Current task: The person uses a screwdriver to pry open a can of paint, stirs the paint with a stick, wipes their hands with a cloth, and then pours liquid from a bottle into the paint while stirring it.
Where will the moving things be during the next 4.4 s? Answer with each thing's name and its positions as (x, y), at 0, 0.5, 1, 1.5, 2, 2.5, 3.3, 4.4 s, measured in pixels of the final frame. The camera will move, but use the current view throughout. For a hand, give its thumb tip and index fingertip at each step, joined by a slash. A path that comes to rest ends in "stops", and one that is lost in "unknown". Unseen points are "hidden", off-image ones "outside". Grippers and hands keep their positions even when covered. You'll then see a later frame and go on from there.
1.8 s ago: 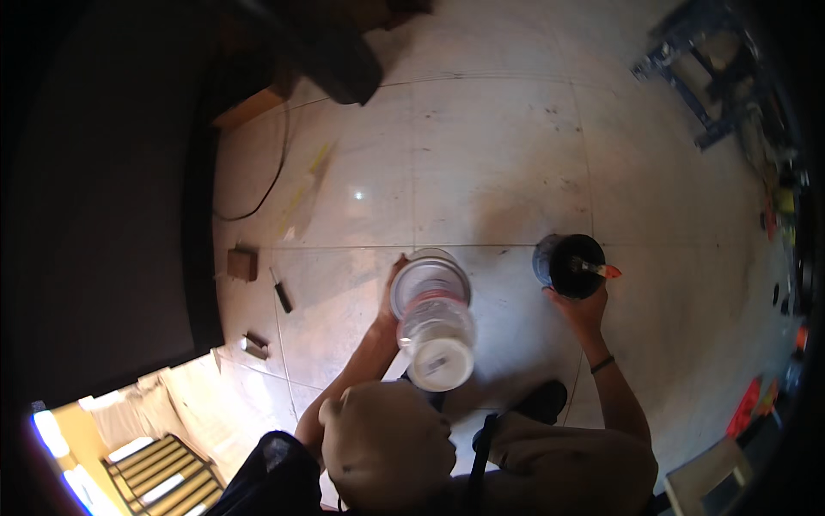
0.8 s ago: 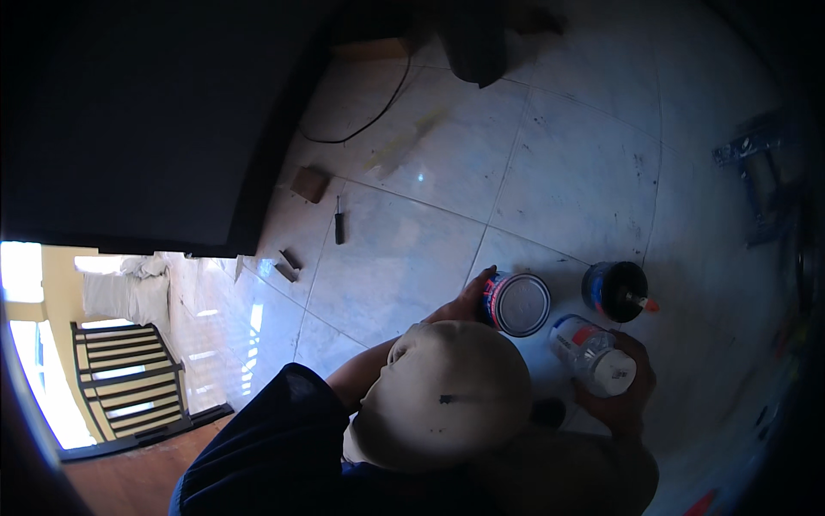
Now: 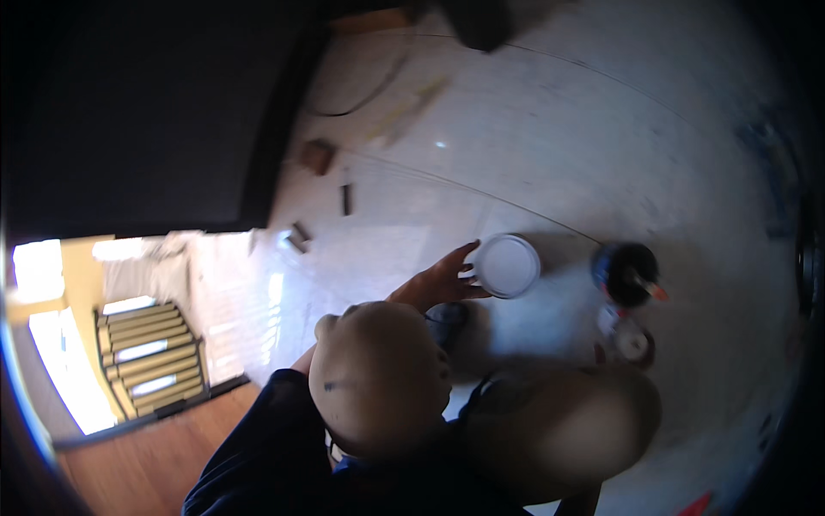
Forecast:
black-handled screwdriver: (346, 195) (345, 193) (198, 110) (304, 134) (243, 194) (396, 101) (264, 273) (177, 338)
left hand: (477, 241)/(479, 262) (354, 196)/(346, 194) (285, 153)/(270, 100) (379, 201)/(359, 141) (320, 207)/(311, 133) (364, 123)/(398, 162) (339, 232)/(346, 193) (268, 283)/(267, 259)
right hand: (618, 353)/(641, 340) (706, 414)/(726, 395) (259, 91)/(269, 80) (447, 57)/(407, 80) (336, 123)/(312, 108) (436, 65)/(400, 93) (440, 313)/(439, 285) (335, 421)/(310, 421)

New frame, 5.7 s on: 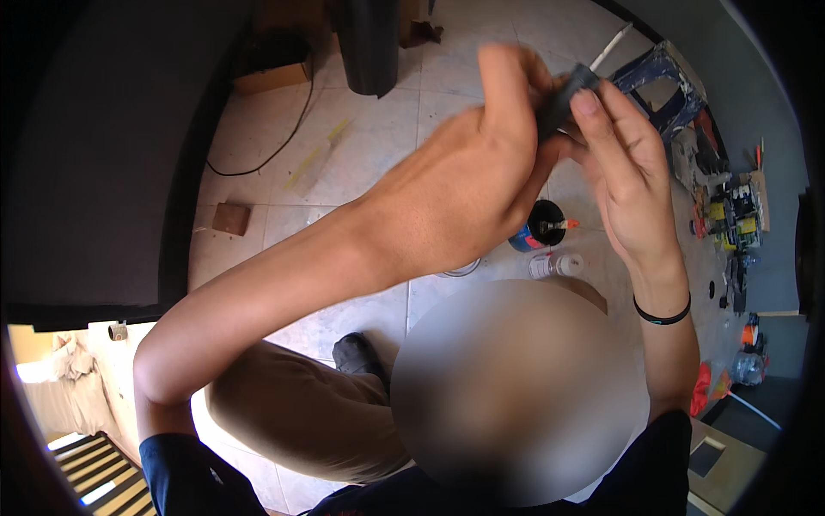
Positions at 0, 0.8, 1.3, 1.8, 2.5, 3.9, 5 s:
paint can with silver lid: (462, 267) (462, 267) (465, 243) (457, 239) (461, 237) (450, 237) (441, 245)
black-handled screwdriver: (580, 83) (499, 272) (482, 271) (479, 287) (497, 262) (490, 239) (475, 265)
left hand: (555, 156)/(521, 85) (441, 292)/(468, 229) (444, 290)/(462, 228) (432, 290)/(455, 230) (440, 283)/(466, 228) (444, 285)/(464, 228) (413, 291)/(449, 238)
right hand: (579, 95)/(547, 85) (504, 281)/(508, 278) (497, 289)/(497, 282) (484, 299)/(485, 281) (496, 269)/(501, 264) (491, 241)/(498, 239) (474, 269)/(467, 260)

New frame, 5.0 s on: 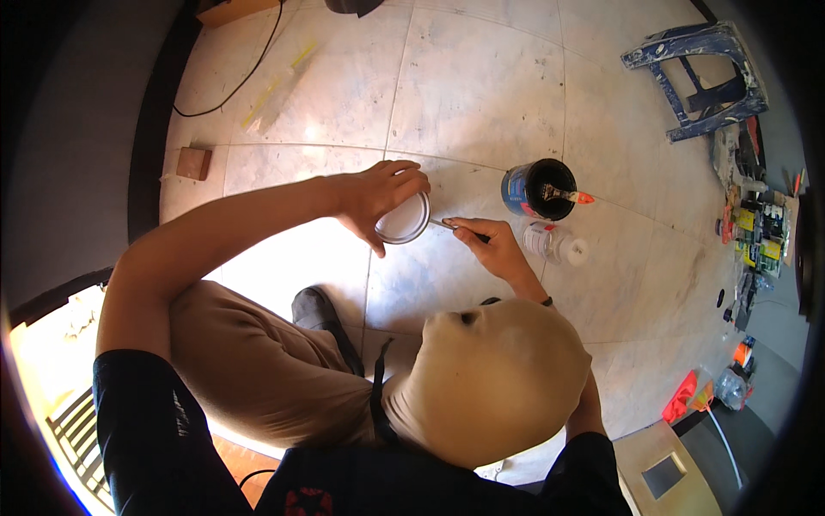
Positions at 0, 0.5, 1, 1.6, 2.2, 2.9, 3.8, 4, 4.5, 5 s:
paint can with silver lid: (401, 213) (400, 210) (402, 209) (410, 211) (406, 215) (395, 221) (388, 210) (390, 214) (391, 223) (390, 230)
black-handled screwdriver: (459, 228) (445, 226) (453, 222) (453, 216) (448, 218) (443, 234) (434, 213) (436, 213) (431, 238) (435, 245)
left hand: (379, 252)/(429, 193) (403, 244)/(406, 173) (401, 249)/(410, 175) (405, 254)/(415, 176) (401, 254)/(414, 182) (387, 254)/(409, 189) (402, 254)/(376, 171) (397, 252)/(381, 177) (405, 237)/(399, 186) (408, 181)/(403, 201)
right hand: (457, 234)/(451, 221) (436, 228)/(448, 233) (455, 228)/(460, 227) (454, 218)/(466, 224) (450, 222)/(463, 229) (442, 237)/(443, 234) (439, 219)/(451, 222) (440, 221)/(454, 225) (434, 245)/(449, 252) (436, 253)/(452, 257)

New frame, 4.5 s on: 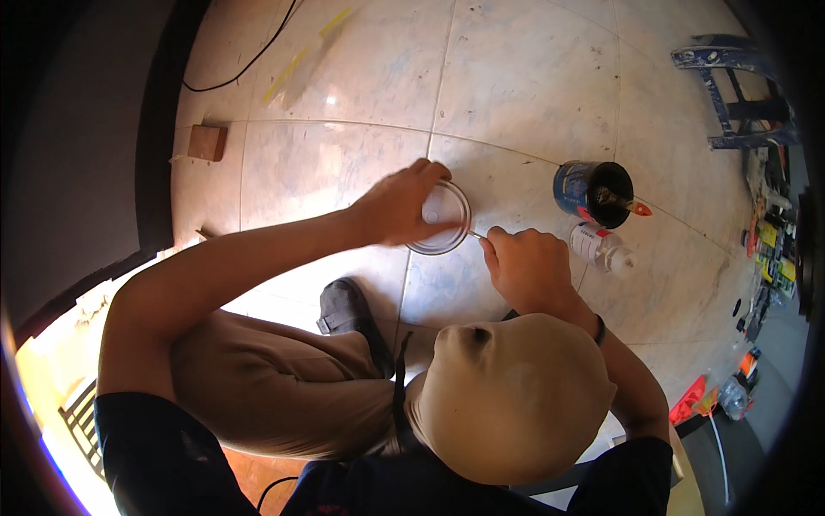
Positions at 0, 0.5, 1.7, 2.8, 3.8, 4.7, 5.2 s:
black-handled screwdriver: (481, 237) (484, 244) (483, 238) (482, 241) (481, 228) (453, 248) (466, 258)
left hand: (452, 234)/(446, 174) (460, 172)/(450, 191) (468, 178)/(450, 195) (455, 180)/(444, 194) (429, 147)/(428, 170) (415, 162)/(417, 180) (440, 169)/(442, 182)
right hand: (484, 246)/(499, 253) (486, 253)/(501, 258) (484, 247)/(500, 252) (479, 244)/(487, 244) (487, 233)/(494, 235) (453, 256)/(460, 246) (470, 270)/(478, 267)

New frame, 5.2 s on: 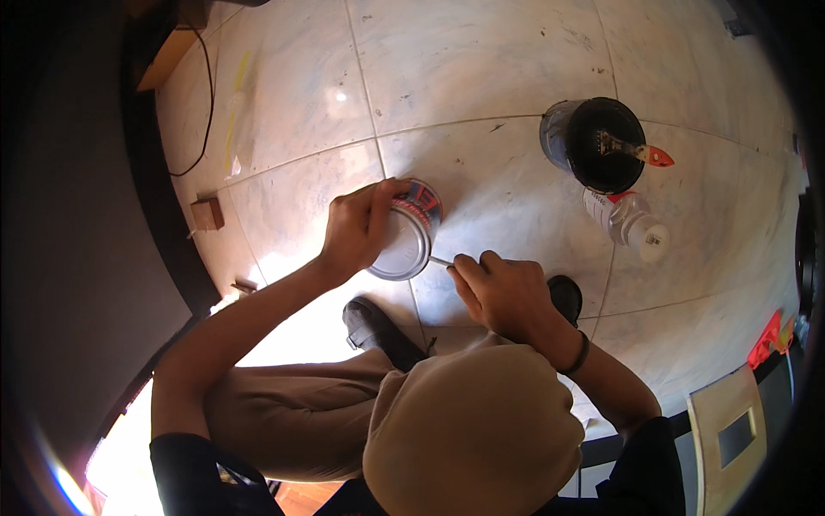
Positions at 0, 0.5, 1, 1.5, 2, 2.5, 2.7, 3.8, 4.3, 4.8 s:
paint can with silver lid: (400, 233) (414, 235) (412, 236) (391, 223) (383, 217) (391, 217) (393, 218) (396, 221) (391, 214) (396, 220)
black-handled screwdriver: (449, 264) (466, 254) (463, 254) (436, 235) (431, 237) (436, 217) (438, 219) (445, 221) (445, 201) (451, 220)
left hand: (385, 183)/(403, 188) (415, 178)/(423, 188) (406, 179)/(420, 189) (373, 169)/(391, 181) (360, 164)/(362, 164) (362, 171)/(375, 175) (368, 172)/(382, 176) (391, 187)/(375, 169) (382, 182)/(383, 171) (396, 179)/(400, 181)
right hand: (457, 277)/(465, 271) (471, 269)/(489, 270) (467, 262)/(485, 264) (440, 246)/(450, 241) (431, 246)/(444, 242) (455, 227)/(467, 230) (455, 227)/(471, 230) (450, 228)/(459, 224) (455, 207)/(464, 201) (461, 230)/(463, 224)

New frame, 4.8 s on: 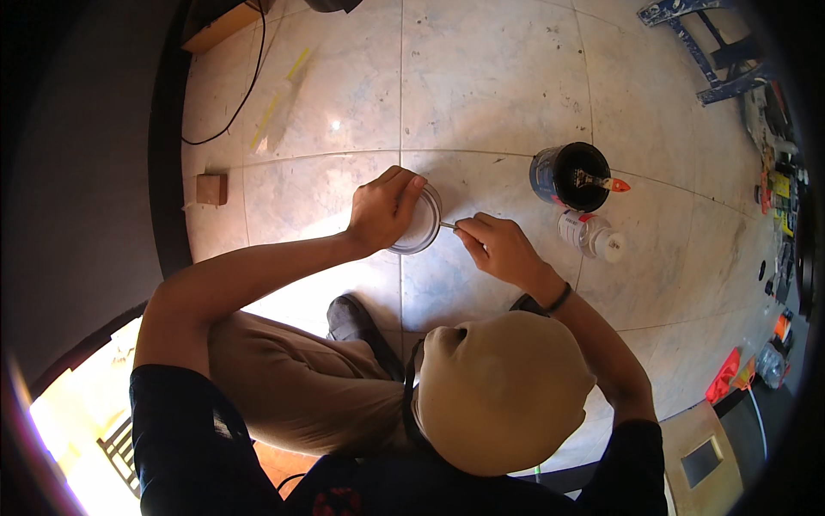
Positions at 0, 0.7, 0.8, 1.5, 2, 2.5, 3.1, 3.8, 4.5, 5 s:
paint can with silver lid: (410, 217) (409, 205) (409, 206) (428, 227) (430, 218) (439, 226) (447, 236) (449, 231) (468, 239) (467, 235)
black-handled screwdriver: (454, 226) (459, 211) (457, 203) (470, 244) (475, 232) (488, 241) (484, 252) (498, 251) (504, 268) (508, 280)
left hand: (420, 181)/(418, 186) (404, 167)/(394, 168) (407, 169)/(402, 173) (444, 196)/(447, 188) (445, 189)/(423, 167) (455, 188)/(445, 194) (463, 198)/(470, 197) (439, 264)/(481, 207) (454, 263)/(471, 207) (450, 264)/(465, 205)
right hand: (461, 235)/(463, 231) (466, 211)/(470, 209) (466, 205)/(471, 204) (473, 249)/(472, 246) (480, 236)/(480, 234) (488, 246)/(497, 247) (484, 254)/(479, 253) (503, 257)/(502, 252) (437, 270)/(484, 211) (436, 253)/(478, 204)

